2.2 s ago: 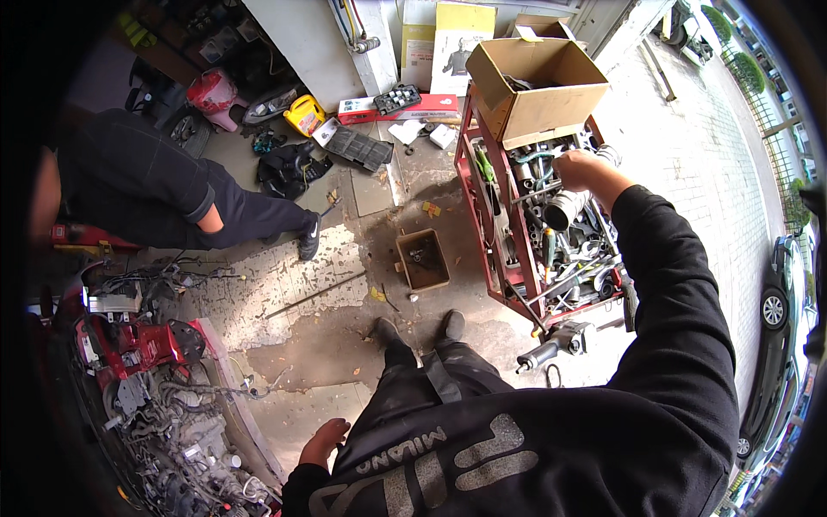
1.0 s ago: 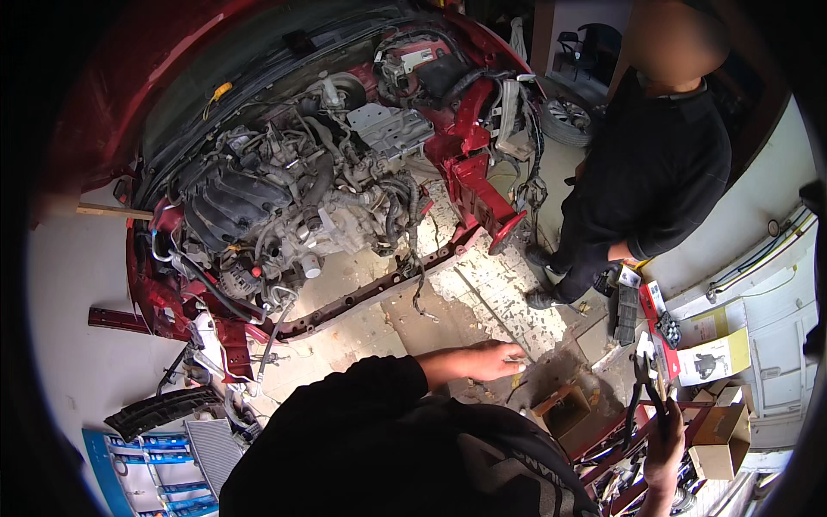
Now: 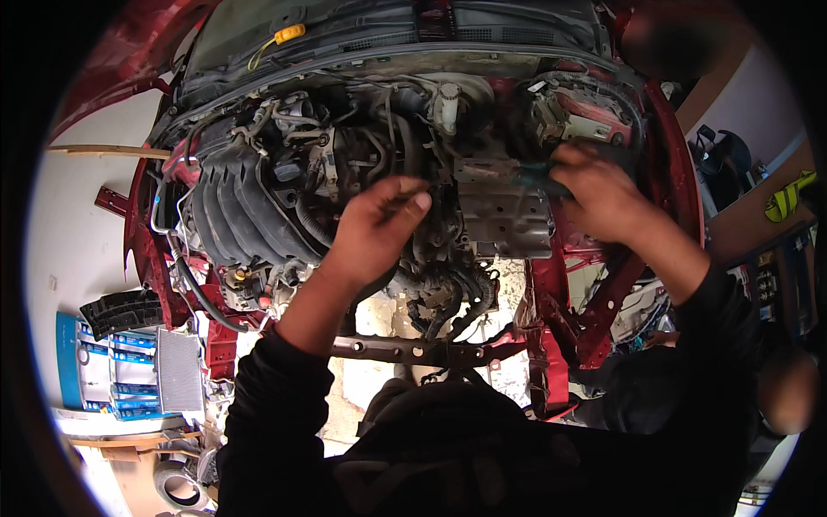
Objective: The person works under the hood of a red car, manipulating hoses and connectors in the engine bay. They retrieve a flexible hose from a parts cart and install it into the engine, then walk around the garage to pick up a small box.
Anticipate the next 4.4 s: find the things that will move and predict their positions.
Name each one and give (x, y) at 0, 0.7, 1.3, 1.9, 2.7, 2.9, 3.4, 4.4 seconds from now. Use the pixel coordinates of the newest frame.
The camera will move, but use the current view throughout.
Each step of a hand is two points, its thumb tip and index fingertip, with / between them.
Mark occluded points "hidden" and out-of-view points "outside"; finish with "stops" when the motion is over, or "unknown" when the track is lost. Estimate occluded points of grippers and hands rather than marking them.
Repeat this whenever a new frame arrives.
green-handled pliers: (532, 177) (473, 147) (471, 147) (468, 147) (499, 157) (518, 159) (495, 157) (466, 164)
left hand: (427, 202)/(425, 190) (439, 152)/(425, 166) (435, 150)/(424, 159) (434, 151)/(423, 161) (447, 143)/(430, 160) (448, 131)/(433, 148) (442, 143)/(444, 146) (442, 137)/(438, 143)
right hand: (567, 203)/(554, 186) (511, 138)/(496, 133) (495, 130)/(478, 120) (494, 136)/(472, 125) (533, 168)/(534, 162) (544, 182)/(553, 181) (523, 173)/(526, 159) (477, 192)/(491, 171)

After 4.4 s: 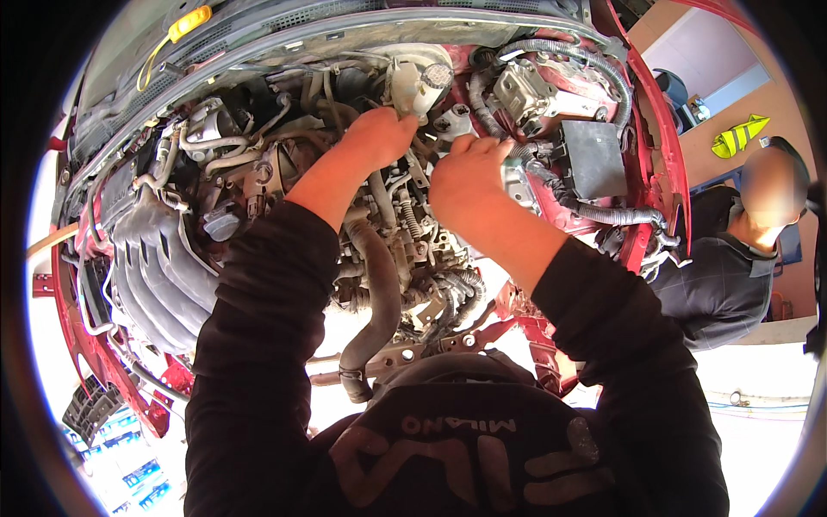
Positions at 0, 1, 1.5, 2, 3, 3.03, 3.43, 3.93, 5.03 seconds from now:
green-handled pliers: (437, 155) (420, 183) (418, 176) (433, 154) (420, 156) (421, 156) (429, 148) (453, 150) (456, 144)
left hand: (400, 123)/(394, 129) (405, 119)/(395, 150) (405, 120)/(396, 153) (399, 130)/(396, 145) (408, 127)/(403, 137) (407, 129)/(404, 137) (403, 148)/(403, 144) (401, 146)/(398, 147) (398, 142)/(392, 153)
right hand: (460, 190)/(471, 161) (422, 230)/(440, 193) (422, 213)/(440, 185) (451, 195)/(460, 171) (430, 197)/(441, 178) (433, 196)/(444, 179) (453, 189)/(456, 173) (494, 175)/(479, 154) (491, 161)/(476, 145)

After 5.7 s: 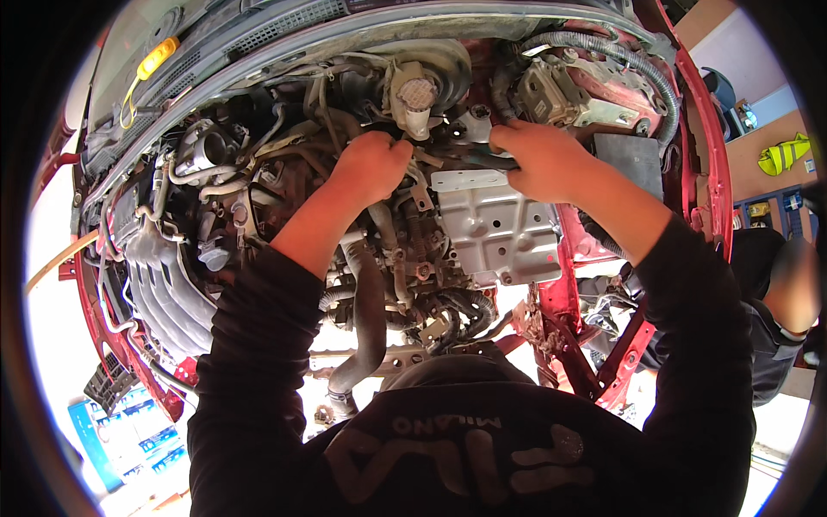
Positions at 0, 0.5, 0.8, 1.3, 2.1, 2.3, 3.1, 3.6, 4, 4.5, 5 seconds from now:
green-handled pliers: (478, 156) (527, 194) (526, 186) (494, 144) (462, 147) (476, 134) (460, 141) (461, 129) (524, 119) (553, 207) (535, 208)
left hand: (399, 165)/(397, 161) (410, 144)/(393, 168) (406, 160)/(384, 178) (405, 187)/(394, 194) (447, 172)/(454, 128) (474, 169)/(476, 112) (482, 174)/(459, 135) (485, 170)/(461, 131) (421, 169)/(406, 151) (404, 141)/(390, 161) (401, 134)/(395, 161)
right hand: (516, 172)/(501, 149) (551, 225)/(553, 200) (562, 209)/(559, 191) (549, 142)/(544, 141) (471, 150)/(453, 124) (477, 93)/(481, 68) (447, 89)/(449, 98) (456, 106)/(446, 79) (566, 75)/(567, 36) (570, 178)/(566, 147) (549, 186)/(539, 157)

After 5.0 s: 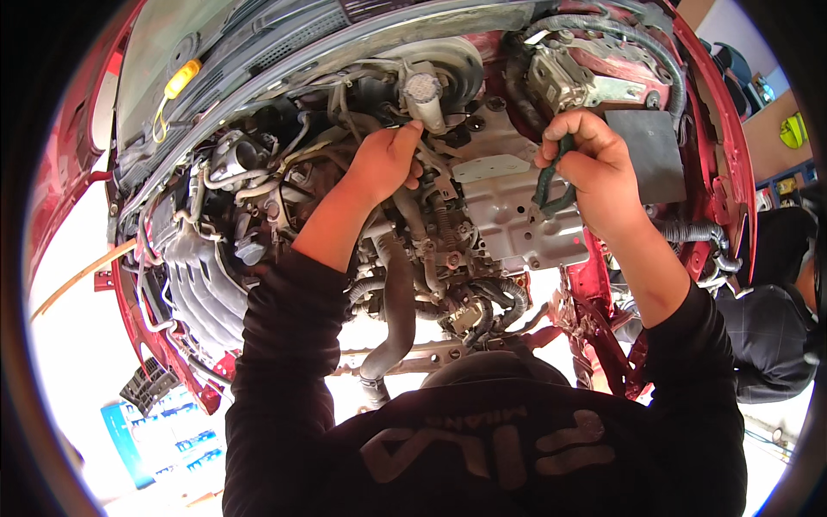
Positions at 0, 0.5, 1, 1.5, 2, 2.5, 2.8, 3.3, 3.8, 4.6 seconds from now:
green-handled pliers: (550, 186) (553, 184) (558, 209) (566, 200) (562, 199) (562, 197) (564, 190) (556, 193) (547, 193) (564, 150)
left hand: (419, 130)/(417, 156) (432, 139)/(414, 154) (433, 146)/(406, 142) (442, 147)/(411, 124) (429, 139)/(418, 128) (435, 148)/(429, 137) (434, 144)/(425, 134) (439, 143)/(426, 135) (443, 150)/(431, 132) (448, 157)/(441, 130)
right hand: (562, 164)/(547, 136) (565, 162)/(551, 128) (559, 177)/(540, 152) (557, 162)/(544, 146) (546, 162)/(534, 150) (545, 155)/(533, 143) (556, 145)/(546, 130) (554, 152)/(546, 134) (549, 174)/(552, 156) (616, 155)/(603, 136)

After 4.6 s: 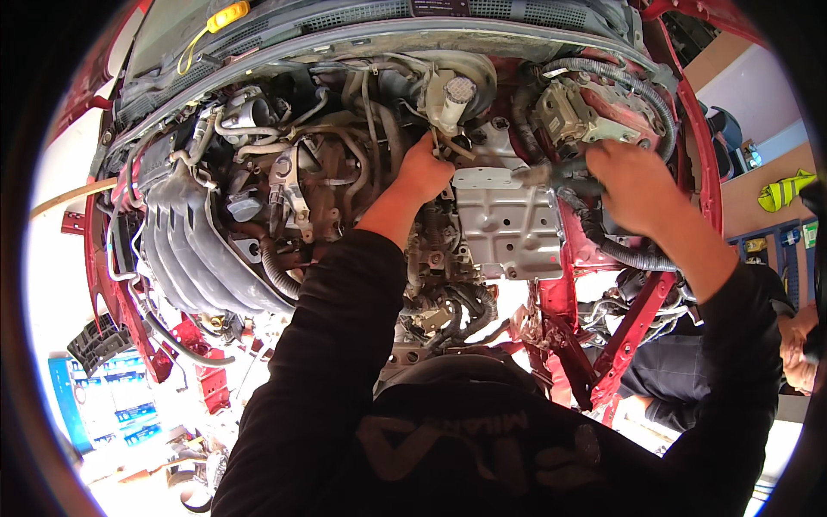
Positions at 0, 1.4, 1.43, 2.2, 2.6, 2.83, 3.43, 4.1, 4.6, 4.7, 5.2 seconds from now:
green-handled pliers: (558, 174) (480, 159) (480, 159) (475, 147) (480, 150) (479, 148) (475, 149) (477, 149) (491, 149) (494, 149) (498, 155)
left hand: (445, 163)/(444, 137) (413, 177)/(406, 157) (416, 177)/(409, 157) (435, 163)/(421, 160) (436, 163)/(423, 160) (437, 163)/(423, 160) (438, 163)/(421, 170) (435, 168)/(421, 169) (442, 170)/(434, 168) stops
right hand: (604, 187)/(596, 169) (520, 173)/(511, 167) (522, 171)/(510, 164) (511, 154)/(498, 132) (516, 163)/(512, 150) (515, 158)/(511, 150) (505, 156)/(498, 137) (516, 161)/(500, 134) (529, 161)/(515, 132) (530, 160)/(519, 131) (524, 166)/(528, 158)

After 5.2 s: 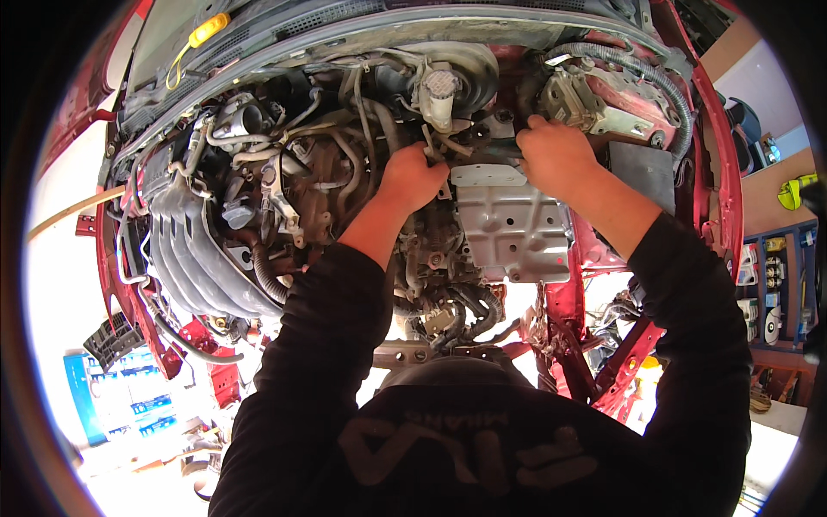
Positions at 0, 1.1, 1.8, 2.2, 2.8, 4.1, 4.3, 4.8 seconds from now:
green-handled pliers: (501, 150) (474, 120) (472, 123) (471, 124) (471, 121) (514, 241) (513, 238) (513, 234)
left hand: (442, 165)/(434, 161) (441, 169)/(433, 158) (442, 168)/(430, 159) (442, 168)/(428, 156) (442, 169)/(433, 165) (446, 167)/(435, 162) (440, 172)/(439, 177) (439, 182)/(441, 190)
right hand: (528, 161)/(533, 152) (519, 121)/(486, 115) (519, 130)/(486, 119) (508, 115)/(479, 101) (500, 104)/(470, 84) (544, 268)/(550, 248) (547, 267)/(547, 241) (538, 247)/(541, 221)

